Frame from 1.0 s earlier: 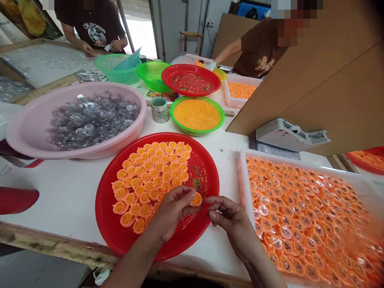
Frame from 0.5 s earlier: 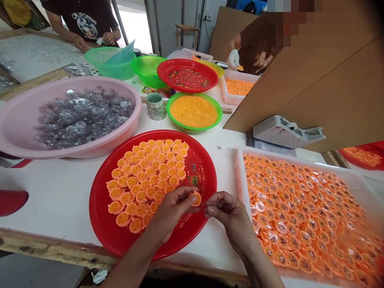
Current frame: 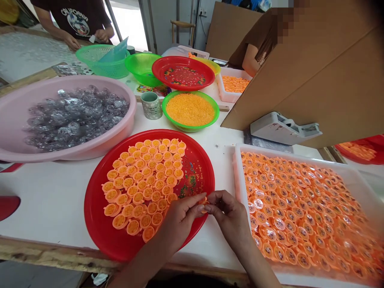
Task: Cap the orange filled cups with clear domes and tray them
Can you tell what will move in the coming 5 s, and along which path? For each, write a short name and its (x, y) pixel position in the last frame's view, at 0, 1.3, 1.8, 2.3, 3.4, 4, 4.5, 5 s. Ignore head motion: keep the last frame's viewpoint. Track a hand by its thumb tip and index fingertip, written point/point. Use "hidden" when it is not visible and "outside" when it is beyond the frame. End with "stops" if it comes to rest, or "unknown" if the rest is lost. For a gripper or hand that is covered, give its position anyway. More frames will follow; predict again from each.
orange filled cup: (203, 201) (213, 190) (383, 171) hidden hidden hidden hidden hidden
orange filled cup: hidden hidden hidden hidden (172, 224) (183, 221) (190, 218) (196, 216)
clear dome: hidden hidden hidden hidden (222, 228) (216, 228) (210, 226) (205, 219)
right hand: (206, 204)/(208, 203) (212, 199)/(216, 191) outside (354, 170)/(343, 169) (224, 230)/(220, 221) (218, 227)/(218, 227) (213, 224)/(211, 226) (207, 213)/(206, 215)

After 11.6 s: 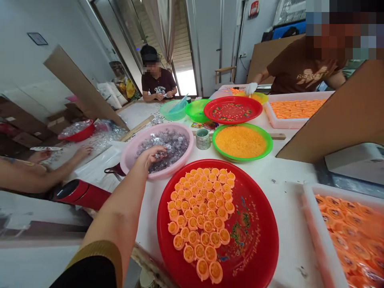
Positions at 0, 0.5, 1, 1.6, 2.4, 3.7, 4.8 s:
round red tray of cups: (217, 226) (208, 221) (216, 228) (239, 250) (247, 278) stops
handful of clear domes: hidden (176, 159) (254, 246) outside outside (280, 282) (280, 282)
orange filled cup: hidden hidden hidden hidden hidden (238, 272) outside

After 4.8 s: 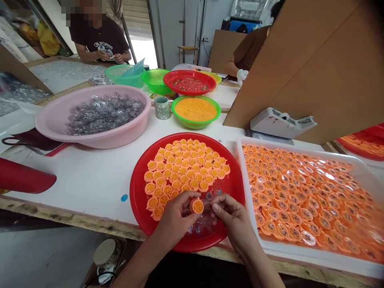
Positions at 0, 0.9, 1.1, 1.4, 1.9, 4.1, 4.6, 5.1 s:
orange filled cup: (197, 206) (204, 211) (204, 212) (204, 208) (206, 209) outside hidden hidden
left hand: (203, 212)/(202, 197) (207, 212)/(210, 204) (207, 213)/(212, 206) (207, 217)/(211, 201) (206, 218)/(210, 203) unknown
right hand: (212, 204)/(213, 207) (209, 208)/(206, 207) (210, 210)/(206, 209) (211, 209)/(210, 207) (213, 213)/(211, 216) outside outside unknown

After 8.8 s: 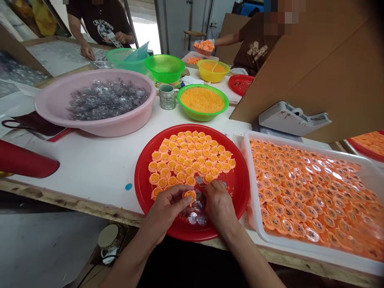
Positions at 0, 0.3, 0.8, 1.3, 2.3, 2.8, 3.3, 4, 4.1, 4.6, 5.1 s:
orange filled cup: (190, 196) (192, 195) (198, 197) (197, 196) (200, 197) (205, 198) (212, 199) stops
clear dome: hidden (209, 189) (208, 192) (209, 196) (213, 205) (213, 205) (213, 198) hidden hidden hidden hidden
left hand: (197, 195)/(196, 189) (201, 195)/(200, 190) (208, 196)/(206, 192) (206, 194)/(205, 190) (209, 201)/(207, 193) (212, 202)/(211, 190) (211, 197)/(214, 194) (216, 204)/(211, 196) (216, 205)/(210, 196) (216, 206)/(213, 195) (213, 203)/(211, 193)
right hand: (208, 192)/(203, 197) (212, 188)/(214, 194) (213, 189)/(212, 189) (211, 196)/(213, 193) (213, 204)/(216, 205) (216, 201)/(217, 202) (215, 198)/(218, 200) (218, 206)/(221, 208) (218, 206)/(221, 208) (217, 206)/(216, 198) (214, 205)/(214, 199)

